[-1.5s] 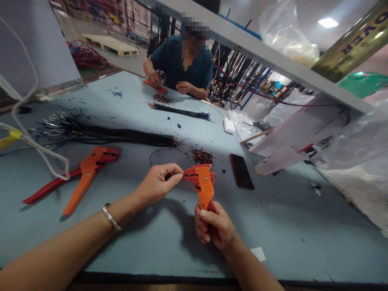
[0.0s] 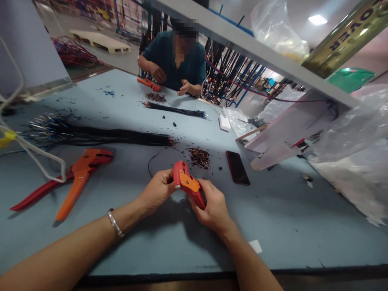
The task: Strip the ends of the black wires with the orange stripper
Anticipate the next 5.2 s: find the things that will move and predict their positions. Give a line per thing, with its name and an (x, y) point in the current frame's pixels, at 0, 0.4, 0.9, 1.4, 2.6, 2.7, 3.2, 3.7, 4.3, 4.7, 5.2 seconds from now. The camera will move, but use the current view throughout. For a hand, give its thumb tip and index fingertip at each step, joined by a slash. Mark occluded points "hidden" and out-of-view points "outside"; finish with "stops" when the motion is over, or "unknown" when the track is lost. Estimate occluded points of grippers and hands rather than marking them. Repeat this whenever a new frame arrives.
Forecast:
orange and red wire stripper: (190, 185) (192, 182) (192, 182) (194, 180) (202, 186) (202, 186) (202, 187) (201, 187) (202, 188) (202, 186) (209, 178)
single thin black wire: (150, 171) (150, 171) (151, 171) (149, 170) (149, 164) (150, 164) (150, 164) (150, 164) (156, 164) stops
left hand: (192, 183)/(189, 184) (192, 180)/(189, 183) (191, 179)/(186, 186) (191, 176)/(190, 180) (179, 169)/(181, 172) (180, 170)/(182, 174) stops
right hand: (192, 198)/(193, 183) (196, 195)/(195, 193) (196, 195)/(197, 196) (196, 191)/(199, 195) (203, 215)/(191, 205) (203, 216)/(190, 205) (202, 217)/(190, 207) (202, 216)/(191, 208) (197, 211)/(196, 214) (196, 208)/(201, 216) (203, 203)/(196, 193)

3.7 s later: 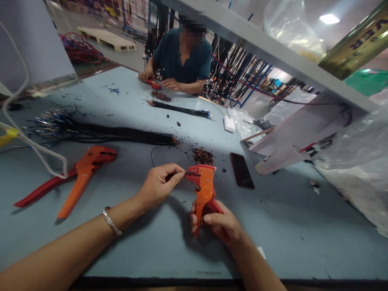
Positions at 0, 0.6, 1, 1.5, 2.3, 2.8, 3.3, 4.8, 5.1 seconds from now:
orange and red wire stripper: (205, 190) (206, 191) (206, 189) (213, 181) (188, 188) (190, 186) (192, 186) (207, 184) (207, 186)
single thin black wire: (153, 164) (159, 164) (160, 164) (161, 164) (161, 168) (162, 168) (163, 169) hidden hidden
left hand: (185, 172)/(184, 178) (185, 174)/(185, 180) (184, 173)/(184, 179) (185, 173)/(185, 178) (185, 185)/(188, 183) (186, 186)/(189, 186) (192, 184)/(185, 190) (182, 175)/(188, 172) (180, 168)/(185, 165)
right hand: (205, 220)/(193, 211) (200, 215)/(198, 217) (199, 212)/(203, 219) (206, 207)/(199, 196) (194, 201)/(196, 184) (196, 201)/(197, 184) (200, 201)/(198, 197) (209, 213)/(193, 201) (205, 211)/(195, 210)

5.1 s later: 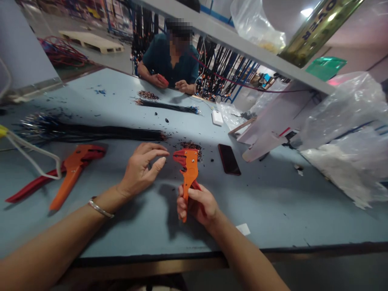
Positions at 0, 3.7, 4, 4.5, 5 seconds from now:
orange and red wire stripper: (190, 172) hidden hidden outside outside
orange and red wire stripper: (73, 167) (73, 167) (73, 167) (58, 191) (182, 207)
right hand: (188, 193)/(181, 195) (171, 212)/(168, 212) (170, 210)/(167, 211) (169, 211)/(167, 210) (190, 231)/(164, 192)

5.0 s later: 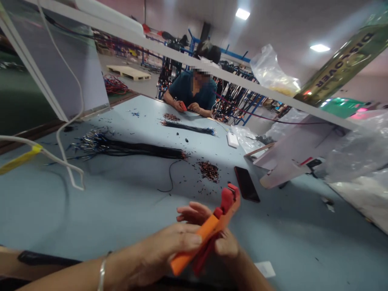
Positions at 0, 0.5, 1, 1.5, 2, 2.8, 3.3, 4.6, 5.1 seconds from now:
orange and red wire stripper: (213, 226) (242, 204) (210, 204) (216, 193) (228, 188) (228, 192) (221, 190) (212, 193) (210, 194)
single thin black wire: (170, 173) (170, 173) (170, 173) (170, 173) (170, 173) (172, 176) (171, 140) (174, 170) (171, 171)
left hand: (212, 239)/(230, 253) (189, 176)/(188, 183) (209, 210)/(210, 213) (188, 185)/(190, 185) (166, 178)/(165, 180) (166, 177)/(164, 178) (169, 164)/(170, 168) (170, 176)/(171, 171) (163, 174)/(171, 174)
right hand: (219, 252)/(191, 209) (244, 214)/(230, 202) (216, 231)/(196, 221) (217, 232)/(202, 208) (233, 214)/(217, 194) (226, 225)/(209, 198) (226, 219)/(209, 197) (217, 221)/(201, 205) (215, 226)/(198, 208)

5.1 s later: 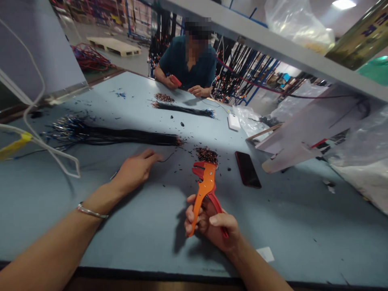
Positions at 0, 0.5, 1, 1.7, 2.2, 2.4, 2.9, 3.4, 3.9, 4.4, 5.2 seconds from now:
orange and red wire stripper: (206, 188) (206, 190) (207, 189) (205, 198) (205, 197) (206, 197) (206, 197) (207, 199) (209, 199) (209, 199) (205, 199)
single thin black wire: (161, 161) (158, 168) (154, 166) (162, 167) (157, 181) (150, 180) (155, 175) (158, 177) (157, 177) (157, 178) (154, 179)
left hand: (154, 165)/(164, 163) (169, 169)/(168, 174) (162, 167)/(169, 166) (168, 167)/(174, 161) (177, 183)/(181, 182) (176, 178)/(175, 181) (174, 172)/(175, 176) (176, 175)/(175, 180) (176, 175)/(175, 181) (176, 176)/(176, 181) (178, 179)/(179, 177)
right hand: (212, 222)/(193, 201) (211, 225)/(192, 203) (212, 225)/(192, 203) (207, 248)/(187, 215) (206, 244)/(190, 214) (207, 243)/(190, 213) (205, 245)/(190, 214) (206, 244)/(192, 219) (204, 238)/(196, 221) (205, 238)/(196, 221) (199, 236)/(195, 224)

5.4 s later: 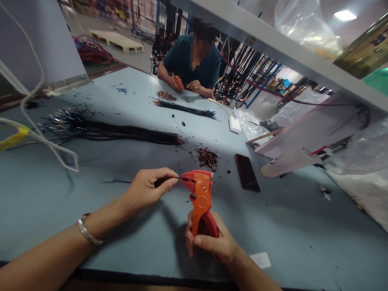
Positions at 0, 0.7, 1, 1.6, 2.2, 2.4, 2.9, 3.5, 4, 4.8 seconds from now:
single thin black wire: (152, 182) (151, 183) (151, 183) (151, 185) (148, 183) (151, 183) (149, 188) (148, 187) stops
left hand: (178, 180)/(179, 182) (178, 180)/(179, 185) (178, 181)/(180, 185) (178, 181)/(181, 184) (176, 180)/(180, 182) (174, 179)/(180, 177) (176, 180)/(180, 181) (176, 180)/(179, 183) (177, 182)/(181, 185) (174, 184)/(175, 188)
right hand: (195, 242)/(191, 228) (192, 231)/(194, 232) (191, 231)/(196, 234) (192, 243)/(188, 232) (196, 247)/(188, 230) (197, 244)/(189, 227) (198, 248)/(188, 229) (197, 247)/(187, 229) (198, 245)/(190, 232) (197, 246)/(189, 233)

